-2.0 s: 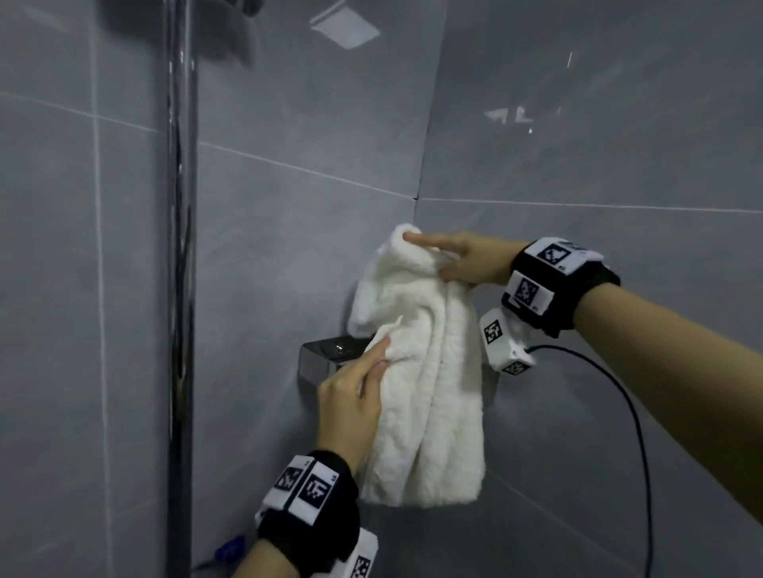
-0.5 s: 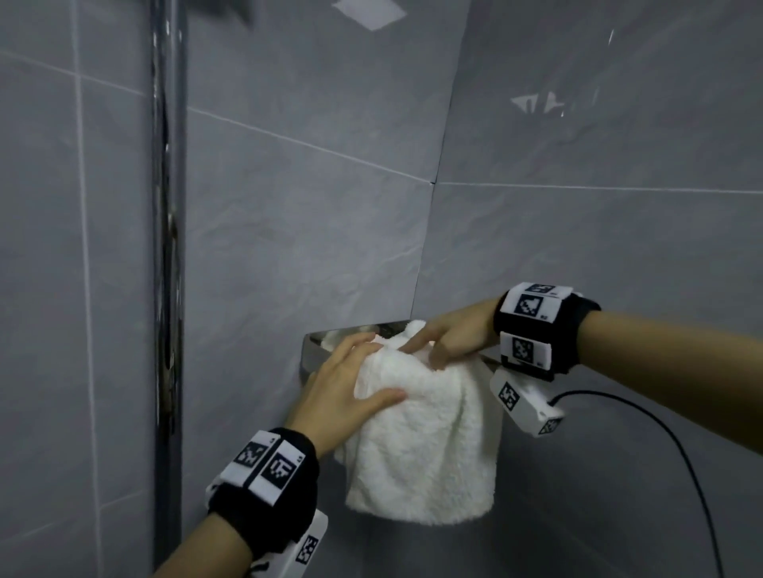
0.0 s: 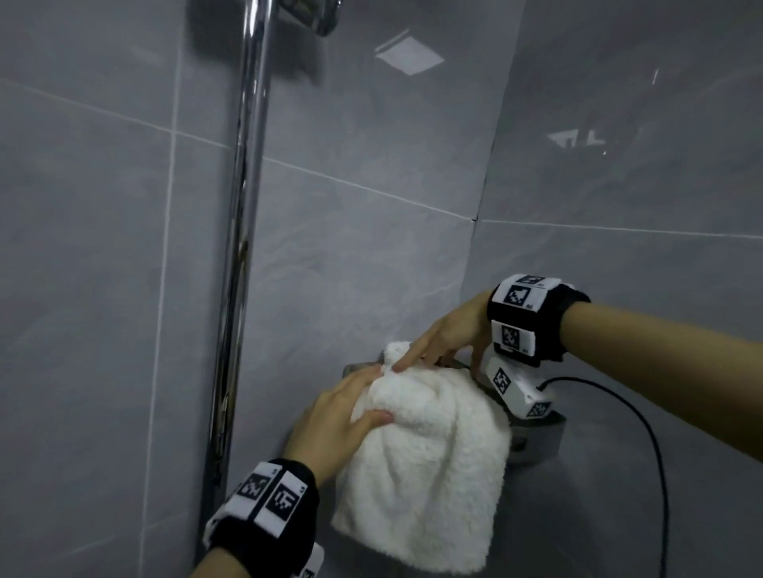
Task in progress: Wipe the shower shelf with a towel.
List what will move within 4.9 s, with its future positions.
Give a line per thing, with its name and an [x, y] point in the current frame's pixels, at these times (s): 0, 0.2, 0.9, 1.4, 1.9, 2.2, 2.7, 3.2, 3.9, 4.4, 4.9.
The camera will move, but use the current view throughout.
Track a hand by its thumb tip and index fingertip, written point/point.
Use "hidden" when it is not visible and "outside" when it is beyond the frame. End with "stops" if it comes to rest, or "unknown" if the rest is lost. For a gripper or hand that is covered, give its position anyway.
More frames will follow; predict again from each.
white towel: [423, 459] [419, 457] [429, 443] [422, 442] [421, 451] [424, 458] [411, 456] [409, 447] [425, 449] [443, 454] [442, 458]
left hand: [393, 412]/[387, 369] [391, 408]/[387, 365] [400, 406]/[405, 378] [385, 402]/[397, 372] [389, 391]/[390, 354] [392, 392]/[404, 378] [378, 394]/[391, 375] [376, 398]/[388, 378] [426, 394]/[418, 386] [458, 415]/[443, 403] [457, 414]/[440, 403]
right hand: [420, 369]/[392, 373] [410, 386]/[393, 391] [430, 395]/[413, 386] [425, 380]/[392, 388] [442, 371]/[424, 374] [461, 375]/[451, 384] [432, 379]/[414, 389] [433, 375]/[416, 394] [454, 394]/[466, 392] [496, 398]/[516, 410] [485, 401]/[483, 405]

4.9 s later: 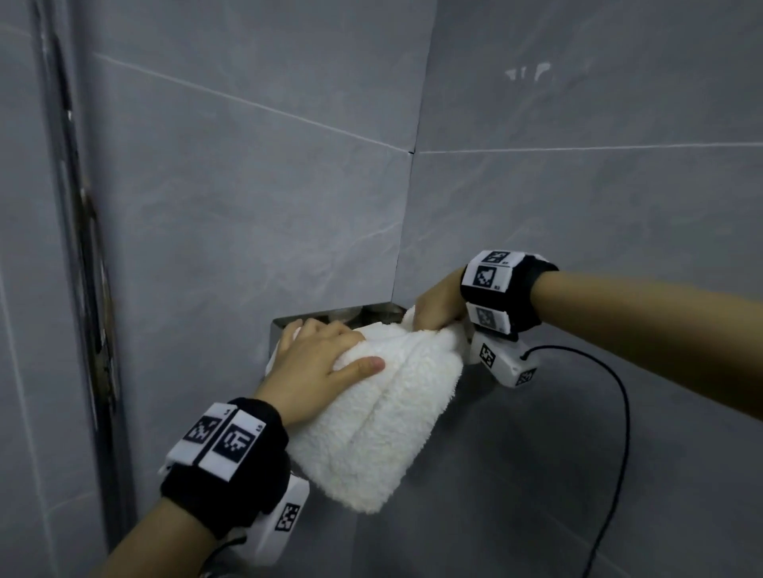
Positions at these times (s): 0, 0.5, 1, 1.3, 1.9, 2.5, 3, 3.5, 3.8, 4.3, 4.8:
white towel: [377, 405] [379, 406] [373, 406] [373, 408] [372, 410] [335, 406] [366, 411] [347, 411] [324, 406] [373, 414] [435, 406]
left hand: [383, 360]/[373, 351] [380, 364]/[372, 357] [376, 363]/[373, 358] [378, 375]/[368, 358] [386, 379]/[356, 355] [330, 360]/[323, 329] [363, 367]/[338, 341] [333, 334]/[326, 351] [315, 317]/[318, 334] [372, 352]/[343, 346] [449, 387]/[407, 354]
right hand: [423, 345]/[423, 350] [485, 374]/[474, 359] [428, 335]/[461, 348] [441, 347]/[481, 354] [383, 400]/[400, 343] [324, 368]/[359, 351] [371, 384]/[375, 350] [337, 371]/[369, 356] [313, 360]/[342, 344] [373, 395]/[381, 347] [461, 406]/[446, 338]

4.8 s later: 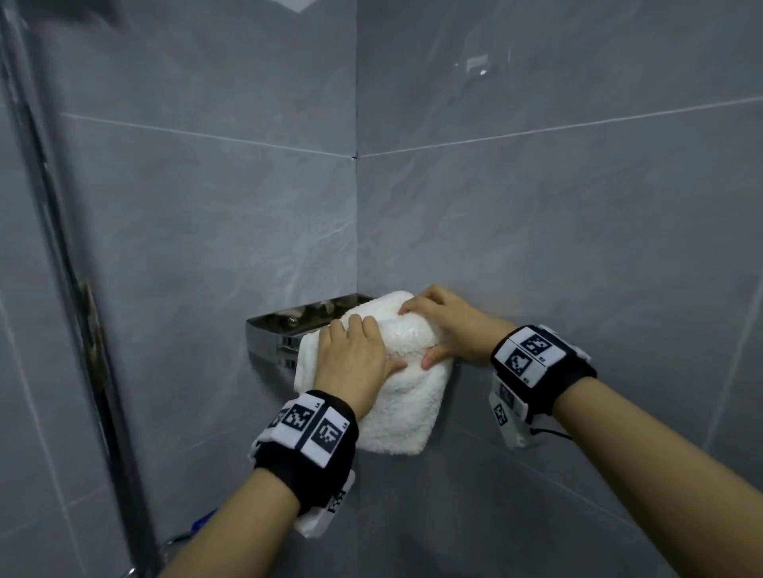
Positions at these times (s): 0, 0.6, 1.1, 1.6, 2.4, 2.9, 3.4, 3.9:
white towel: [393, 372] [341, 383] [301, 386] [370, 380] [379, 377] [341, 367] [340, 380] [343, 379]
left hand: [403, 354]/[365, 332] [337, 333]/[315, 339] [283, 309]/[287, 328] [371, 336]/[335, 339] [372, 360]/[344, 336] [330, 356]/[308, 328] stops
right hand: [415, 369]/[399, 314] [344, 361]/[365, 332] [284, 353]/[310, 330] [380, 361]/[375, 325] [369, 296]/[377, 292] [345, 304]/[339, 287] [343, 330]/[347, 330] [347, 318]/[356, 325]

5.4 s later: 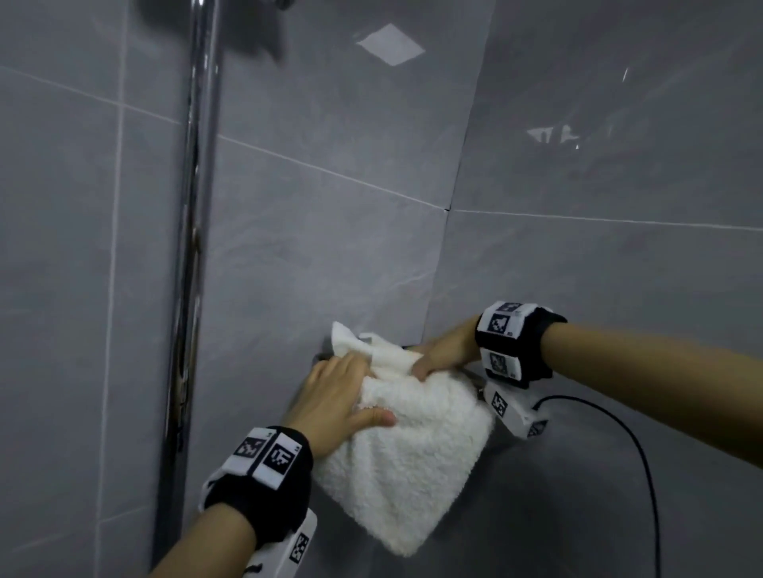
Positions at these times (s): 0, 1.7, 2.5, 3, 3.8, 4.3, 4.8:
white towel: [405, 441] [402, 448] [420, 449] [448, 460] outside outside outside
left hand: [399, 418]/[369, 383] [397, 422]/[365, 383] [462, 421]/[463, 368] [462, 383]/[451, 371] outside/[466, 447] [471, 494]/[462, 466] [430, 500]/[426, 511]
right hand: [414, 385]/[400, 369] [430, 383]/[433, 391] [458, 439]/[451, 440] [465, 454]/[463, 420] [572, 443]/[555, 425] outside [570, 527]/[520, 520]

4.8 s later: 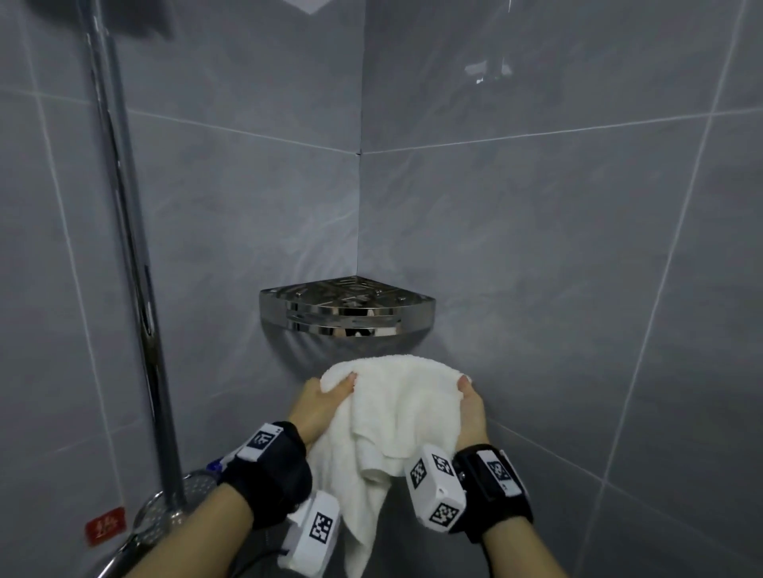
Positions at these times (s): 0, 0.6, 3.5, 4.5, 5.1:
white towel: [387, 429] [357, 396] [261, 392] [365, 405] [367, 413]
left hand: [357, 372]/[358, 383] [334, 362]/[333, 368] [238, 367]/[220, 379] [348, 381]/[329, 389] [345, 392]/[326, 402]
right hand: [459, 373]/[423, 374] [406, 337]/[385, 331] [296, 342]/[289, 333] [424, 338]/[401, 329] [422, 344]/[406, 347]

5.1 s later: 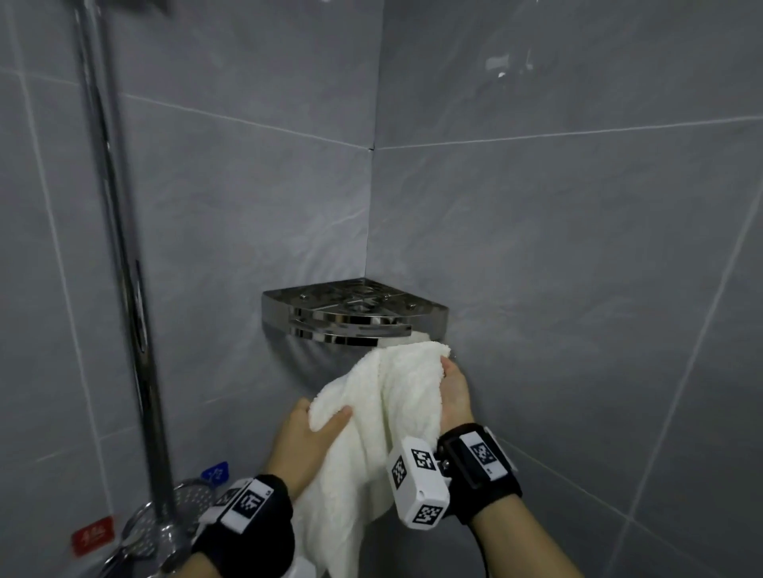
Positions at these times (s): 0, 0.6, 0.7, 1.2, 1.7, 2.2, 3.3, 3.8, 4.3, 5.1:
white towel: [372, 429] [398, 397] [400, 403] [379, 388] [360, 376] [351, 342] [348, 389] [375, 330] [338, 304] [253, 401]
left hand: [349, 406]/[328, 415] [362, 389]/[376, 370] [361, 379]/[374, 366] [347, 330]/[354, 343] [338, 319]/[334, 304] [343, 258]/[361, 246] [333, 273]/[359, 226] [304, 255]/[328, 307] [302, 244]/[308, 233] [162, 362]/[140, 333]
right hand: [433, 356]/[417, 359] [460, 260]/[451, 274] [454, 260]/[448, 277] [451, 243]/[435, 266] [461, 218]/[435, 233] [367, 381]/[340, 350] [388, 378]/[368, 357] [389, 280]/[384, 278] [404, 316]/[374, 315] [321, 360]/[329, 325]

